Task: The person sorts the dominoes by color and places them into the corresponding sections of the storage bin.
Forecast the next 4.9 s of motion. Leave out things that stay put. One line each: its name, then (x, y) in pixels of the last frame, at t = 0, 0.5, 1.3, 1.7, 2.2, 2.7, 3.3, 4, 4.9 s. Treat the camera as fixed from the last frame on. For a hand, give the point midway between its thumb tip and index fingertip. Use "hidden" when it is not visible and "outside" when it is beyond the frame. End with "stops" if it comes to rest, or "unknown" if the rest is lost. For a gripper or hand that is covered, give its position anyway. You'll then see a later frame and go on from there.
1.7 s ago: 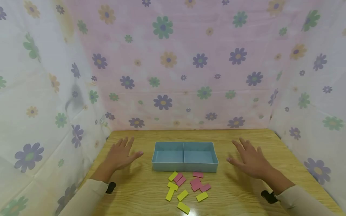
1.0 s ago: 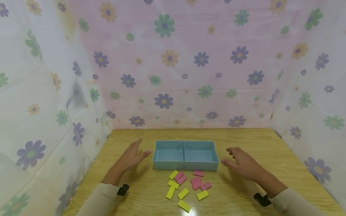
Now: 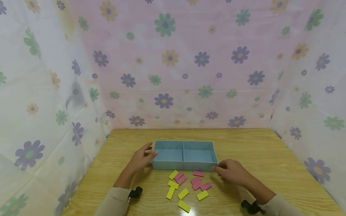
pink domino: (199, 173) (199, 173) (198, 174) (199, 173) (202, 176) (204, 175) (203, 177) (201, 173) (193, 159)
right hand: (217, 170) (219, 172) (203, 176) (204, 175) (208, 178) (208, 178) (207, 179) (205, 174) (197, 157)

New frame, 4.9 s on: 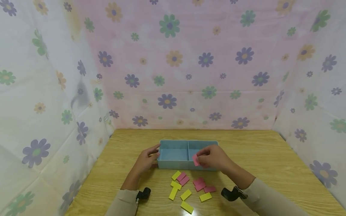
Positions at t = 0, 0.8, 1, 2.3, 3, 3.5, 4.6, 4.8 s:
pink domino: (196, 160) (188, 152) (185, 150) (171, 147) (168, 148) (166, 150) (166, 155) (166, 156)
right hand: (200, 158) (191, 151) (188, 149) (175, 146) (171, 147) (169, 149) (169, 150) (171, 147)

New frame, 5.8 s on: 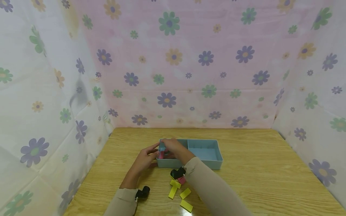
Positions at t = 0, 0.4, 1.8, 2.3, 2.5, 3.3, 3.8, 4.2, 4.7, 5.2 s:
right hand: (166, 142) (165, 143) (180, 147) (195, 153) (199, 154) (211, 163) (203, 172) (201, 178) (202, 181) (204, 181)

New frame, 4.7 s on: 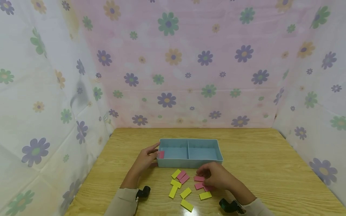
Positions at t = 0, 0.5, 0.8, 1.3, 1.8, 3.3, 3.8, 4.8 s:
pink domino: (200, 179) (202, 179) (202, 179) (203, 179) (202, 179) (202, 170) (201, 161) (192, 147)
right hand: (203, 181) (204, 181) (205, 181) (205, 181) (206, 181) (205, 169) (204, 158) (196, 145)

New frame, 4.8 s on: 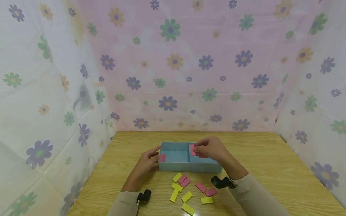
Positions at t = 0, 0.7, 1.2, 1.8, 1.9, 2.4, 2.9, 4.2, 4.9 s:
pink domino: (192, 149) (184, 145) (177, 144) (172, 143) (171, 144) (169, 148) (169, 150) (169, 158) (166, 157)
right hand: (197, 147) (187, 143) (180, 142) (175, 142) (174, 142) (173, 147) (173, 150) (172, 151) (170, 147)

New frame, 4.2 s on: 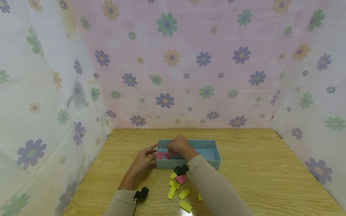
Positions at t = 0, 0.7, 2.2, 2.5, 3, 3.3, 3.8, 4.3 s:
right hand: (170, 149) (167, 145) (171, 150) (178, 154) (188, 157) (193, 160) (199, 169) (202, 179)

